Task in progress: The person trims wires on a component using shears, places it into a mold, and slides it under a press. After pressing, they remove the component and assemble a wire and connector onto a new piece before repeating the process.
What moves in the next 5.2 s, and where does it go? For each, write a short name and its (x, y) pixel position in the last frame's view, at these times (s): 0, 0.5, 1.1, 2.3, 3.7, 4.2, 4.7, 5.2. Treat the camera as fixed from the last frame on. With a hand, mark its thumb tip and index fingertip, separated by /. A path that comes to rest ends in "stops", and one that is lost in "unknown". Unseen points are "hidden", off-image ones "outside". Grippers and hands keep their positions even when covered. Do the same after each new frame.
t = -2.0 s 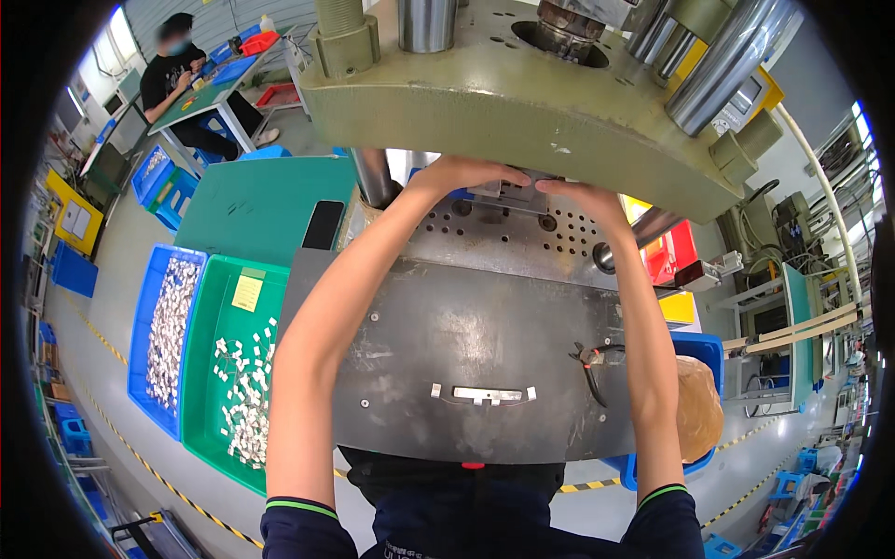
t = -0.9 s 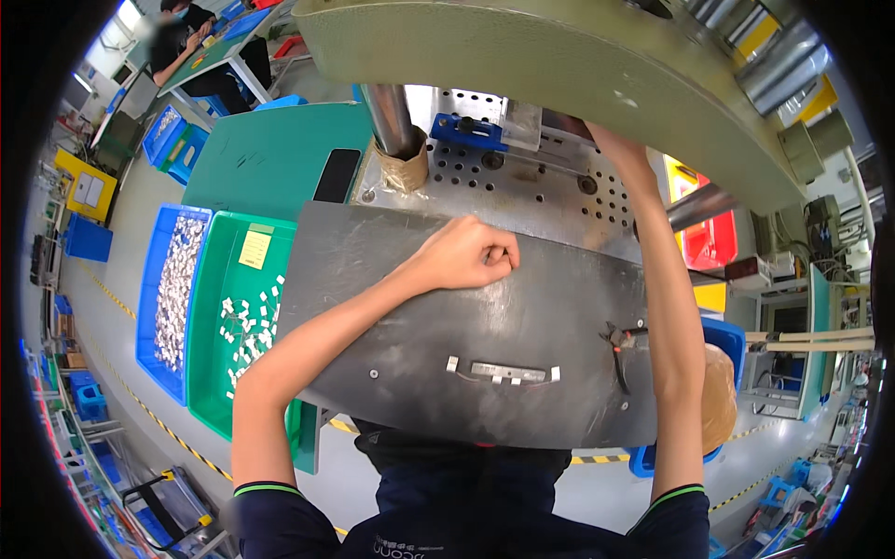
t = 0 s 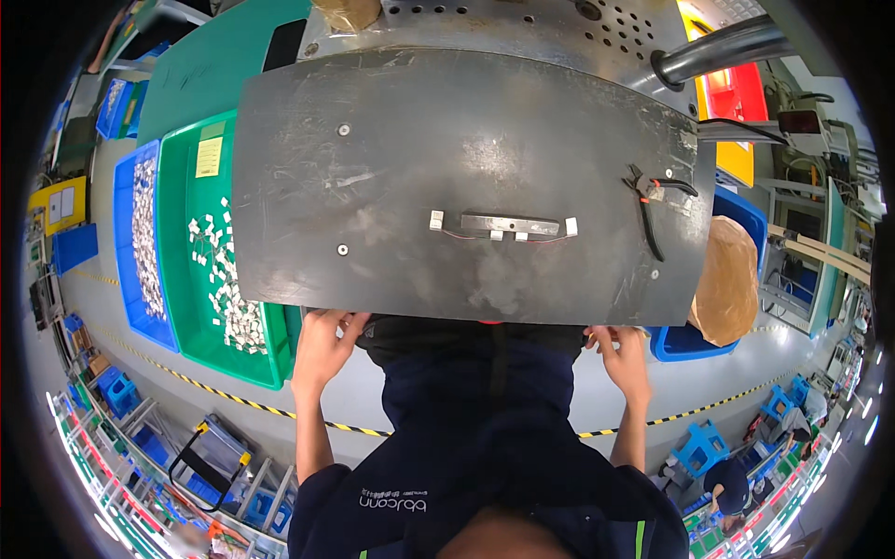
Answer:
short wire with white connectors: (463, 236) (463, 236) (467, 232) (252, 319) hidden hidden hidden hidden
short wire with white connectors: (550, 239) (550, 239) (552, 240) (257, 303) hidden hidden hidden hidden
short wire with white connectors: hidden hidden hidden hidden hidden (190, 250) (487, 264) (549, 310)
short wire with white connectors: hidden hidden hidden hidden hidden hidden (443, 260) (521, 172)
left hand: (366, 318)/(359, 314) (422, 333)/(423, 328) (482, 239)/(480, 229) (260, 304)/(271, 289) (194, 252)/(199, 246) (192, 255)/(196, 251) (433, 284)/(429, 274) (481, 237)/(482, 221)
right hand: (593, 328)/(589, 335) (545, 372)/(550, 375) (530, 241)/(536, 233) (493, 257)/(491, 251) unknown

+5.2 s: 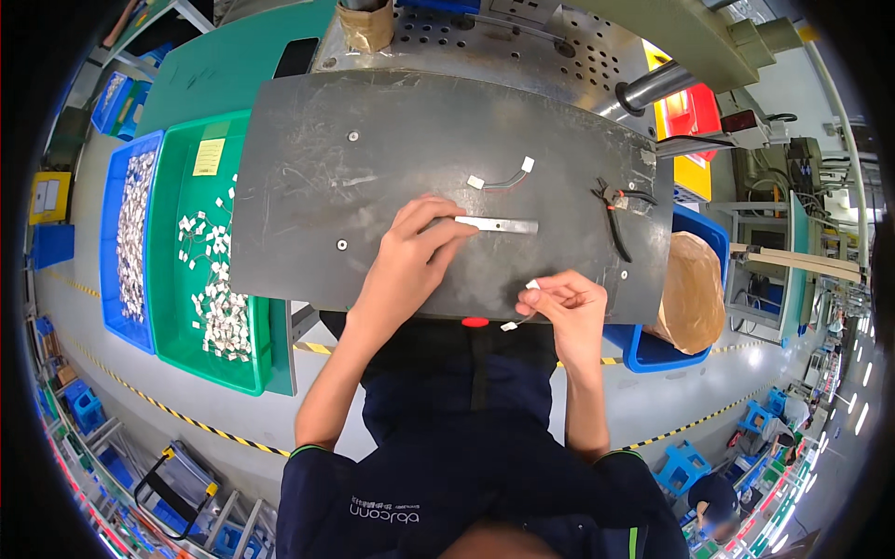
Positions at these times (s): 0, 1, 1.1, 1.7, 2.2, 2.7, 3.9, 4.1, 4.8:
flat metal bar: (496, 225) (490, 225) (493, 227) (498, 223) (493, 214) (496, 230) (498, 136) stops
short wire with white connectors: (529, 312) (509, 274) (499, 271) (510, 262) (506, 255) (491, 241) (483, 148) (477, 152) (485, 146)
short wire with white connectors: (503, 182) (503, 182) (503, 182) (543, 202) (523, 223) (519, 250) (509, 150) stops
left hand: (466, 244)/(468, 228) (475, 242)/(468, 232) (474, 243)/(468, 232) (479, 241)/(471, 233) (474, 235)/(471, 222) (488, 241)/(486, 223) (482, 153)/(483, 134) (480, 156)/(476, 144) (478, 153)/(479, 144)
right hand: (527, 288)/(533, 278) (501, 233)/(529, 218) (501, 230)/(527, 219) (542, 199)/(545, 190) (530, 230)/(529, 222) (514, 242)/(512, 223) (506, 159)/(505, 133) (506, 161)/(509, 136) (513, 156)/(520, 151)

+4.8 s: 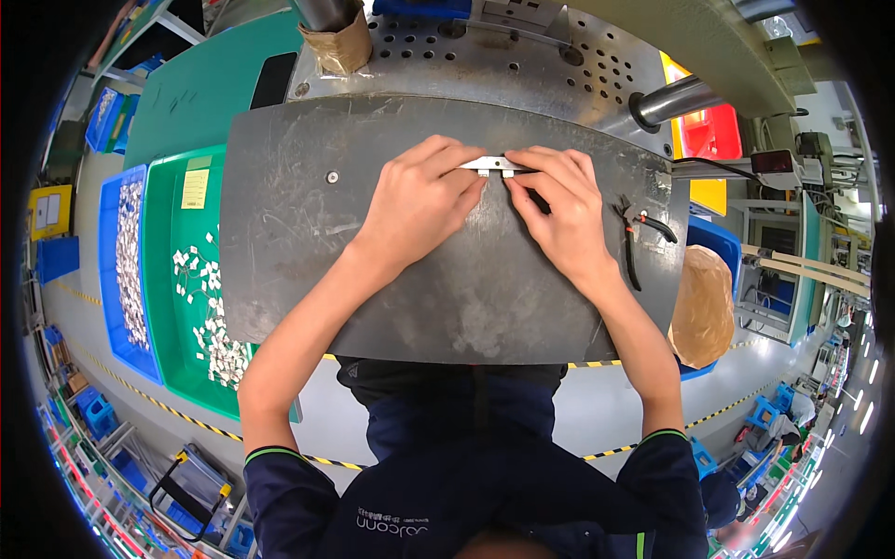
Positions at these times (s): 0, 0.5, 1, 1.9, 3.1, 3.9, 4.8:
steel mold top block: hidden hidden hidden hidden outside (503, 270) (624, 154)
grooved steel mold base: hidden hidden hidden hidden (551, 6) (499, 297) (494, 220)
short wire with white connectors: (481, 175) (463, 173) (454, 176) (474, 173) (480, 167) (448, 170) (448, 170)
short wire with white connectors: (510, 176) (524, 176) (535, 175) (515, 176) (543, 179) (536, 173) (536, 173)
left hand: (474, 183)/(475, 173) (457, 175)/(453, 172) (434, 178)/(435, 172) (476, 181)/(478, 169) (485, 169)/(484, 148) (457, 292)/(470, 241) (434, 231)/(457, 197)
right hand: (513, 184)/(520, 179) (533, 183)/(537, 172) (549, 185)/(554, 168) (514, 181)/(520, 173) outside (486, 296)/(495, 234) (530, 225)/(529, 180)

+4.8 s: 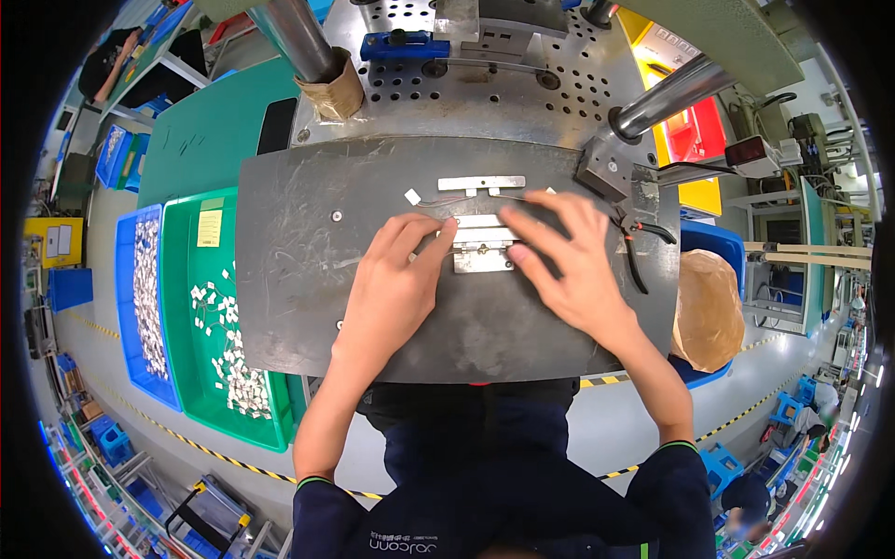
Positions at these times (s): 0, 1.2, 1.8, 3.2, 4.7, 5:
flat metal bar: (481, 182) (481, 182) (485, 183) (486, 229) stops
flat metal bar: (482, 235) (482, 298) stops
short wire with white connectors: (441, 203) (441, 203) (467, 195) (440, 243) (466, 244) (465, 244)
short wire with white connectors: (522, 196) (522, 196) (505, 195) (511, 240) (526, 240) (522, 238)
left hand: (434, 258)/(452, 225) (437, 316)/(443, 296) (449, 192)/(459, 177) (445, 247)/(460, 230) (453, 242)/(475, 217) (454, 242)/(470, 222)
right hand: (524, 246)/(518, 203) (530, 308)/(515, 292) (526, 189)/(513, 172) (497, 265)/(485, 252) (516, 240)/(498, 216) (507, 241)/(501, 220)

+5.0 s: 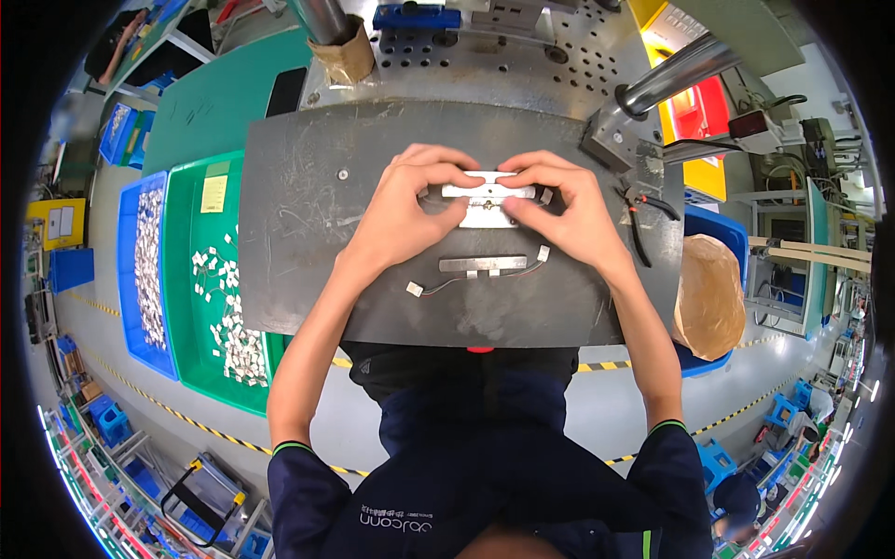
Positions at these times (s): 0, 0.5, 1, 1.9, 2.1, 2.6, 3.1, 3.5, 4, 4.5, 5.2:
steel mold top block: (611, 141) (611, 141) (602, 137) (595, 193) (595, 195) (614, 252) (534, 317) (502, 321) (506, 319) (501, 194) (511, 196)
grooved steel mold base: (488, 204) (488, 204) (488, 204) (488, 204) (488, 204) (488, 204) (488, 204) (488, 204) (488, 204) (488, 204) (511, 218)
black and orange wire shears: (636, 208) (636, 208) (648, 215) (724, 257) (692, 303) (653, 290) (713, 263) (704, 258) (620, 215) stops
short wire with white connectors: (470, 204) hidden hidden (442, 200) (442, 200) (442, 200) (442, 200) (442, 200) (442, 200) hidden hidden
left hand: (459, 204)/(475, 184) (467, 194)/(463, 182) (586, 156)/(596, 114) (573, 215)/(587, 167) (578, 215)/(591, 169) (612, 281)/(607, 211) (515, 327)/(524, 284) (493, 343)/(513, 301) (486, 347)/(506, 291) (487, 225)/(494, 146) (478, 225)/(500, 167)
right hand: (512, 204)/(507, 184) (530, 221)/(540, 156) (637, 232)/(653, 224) (712, 268)/(699, 269) (696, 295)/(687, 303) (633, 309)/(622, 328) (705, 268)/(694, 284) (693, 267)/(687, 269) (514, 354)/(502, 317) (521, 235)/(505, 193) (519, 238)/(520, 175)

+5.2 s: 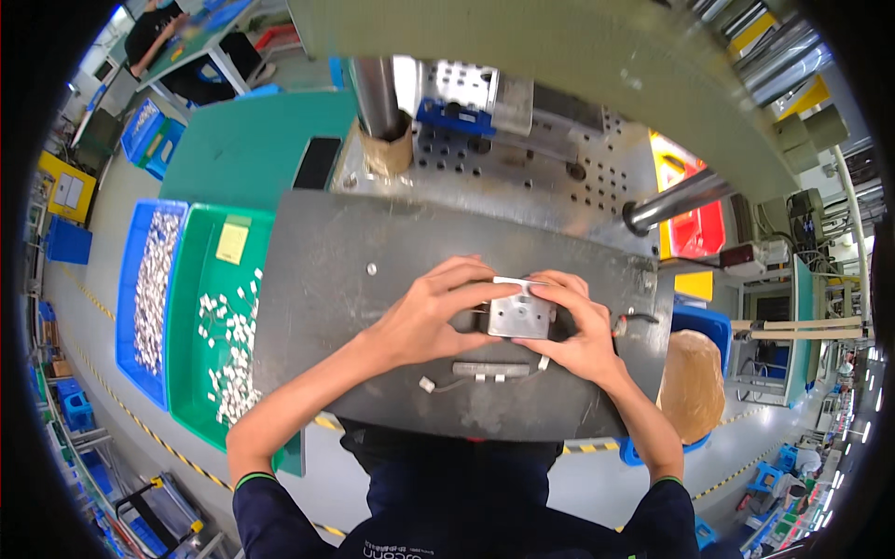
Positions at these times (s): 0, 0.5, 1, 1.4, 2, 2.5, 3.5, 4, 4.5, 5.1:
steel mold top block: (520, 309) (547, 115) (553, 109) (558, 103) hidden hidden hidden hidden hidden hidden
grooved steel mold base: (517, 327) (545, 128) (551, 124) (556, 121) hidden hidden hidden hidden hidden hidden
short wire with white connectors: (452, 384) (452, 384) (452, 384) (452, 384) (452, 384) (452, 384) (453, 386) (467, 468) (497, 414) (484, 399)
short wire with white connectors: (526, 376) (526, 376) (526, 376) (526, 376) (526, 376) (526, 376) (526, 376) (526, 376) (527, 369) (537, 353)
left hand: (486, 330)/(514, 283) (560, 123)/(568, 84) (517, 277)/(531, 269) (492, 272)/(502, 270) (473, 260)/(482, 255) (382, 474)/(375, 459) (431, 390)/(428, 380) (455, 449)/(455, 442) (468, 373)/(474, 360) (479, 379)/(478, 367)
right hand: (520, 342)/(529, 288) (560, 122)/(573, 96) (594, 131)/(622, 101) (559, 92)/(575, 83) (527, 75)/(548, 53) (558, 474)/(560, 472) (478, 471)/(487, 468) (462, 456)/(465, 441) (509, 391)/(507, 383) (501, 368)/(522, 374)

